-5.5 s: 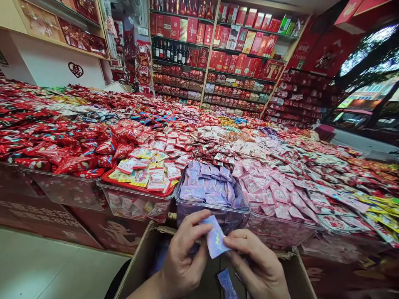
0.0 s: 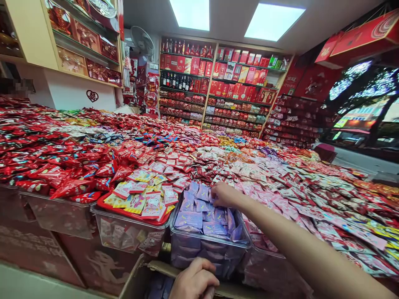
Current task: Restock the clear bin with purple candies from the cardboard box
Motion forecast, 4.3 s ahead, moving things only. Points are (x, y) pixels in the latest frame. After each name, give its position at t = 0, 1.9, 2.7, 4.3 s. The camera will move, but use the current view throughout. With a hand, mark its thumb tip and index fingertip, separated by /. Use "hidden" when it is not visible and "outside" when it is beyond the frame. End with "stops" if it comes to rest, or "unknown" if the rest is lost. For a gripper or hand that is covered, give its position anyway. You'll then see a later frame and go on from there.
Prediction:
purple candy packet: hidden hidden outside (227, 228)
left hand: (203, 288)/(216, 288) (213, 289)/(220, 281) outside/(227, 292) (214, 232)/(219, 228)
right hand: (215, 204)/(213, 198) outside outside (247, 242)/(240, 245)

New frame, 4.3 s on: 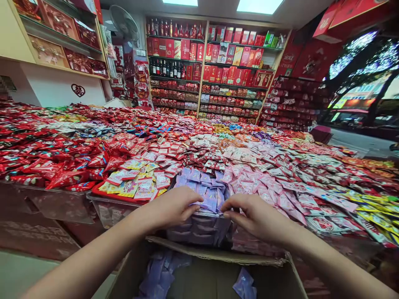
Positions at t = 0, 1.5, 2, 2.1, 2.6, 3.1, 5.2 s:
purple candy packet: hidden hidden hidden outside (218, 277) (218, 266) (180, 201)
left hand: (198, 209)/(204, 206) outside (208, 289)/(215, 276) outside/(219, 274) (216, 269)/(213, 248) (216, 265)/(212, 249) outside/(226, 291)

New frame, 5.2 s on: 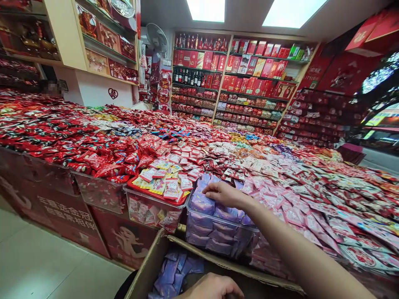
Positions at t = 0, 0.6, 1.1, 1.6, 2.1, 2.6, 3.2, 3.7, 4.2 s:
purple candy packet: hidden hidden (229, 294) (242, 269) (240, 286) (245, 286) (244, 192) (228, 205) (228, 207)
left hand: outside outside outside/(230, 281) (245, 284)/(249, 266) (240, 272)/(242, 261) (251, 291)/(243, 252) (239, 281)/(237, 253) (233, 288)/(240, 266) (233, 292)/(241, 276)

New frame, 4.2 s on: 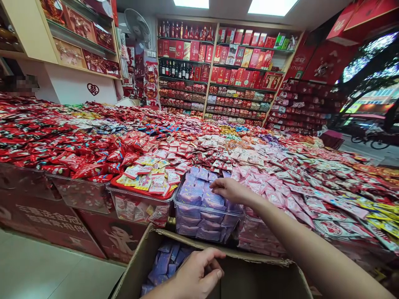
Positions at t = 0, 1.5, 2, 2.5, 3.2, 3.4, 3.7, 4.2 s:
right hand: (214, 191)/(209, 189) (232, 189)/(223, 191) (234, 195)/(230, 194) (234, 196)/(234, 198) (232, 199)/(233, 200) (231, 202)/(233, 203) (234, 200)/(233, 203) (235, 196)/(228, 198)

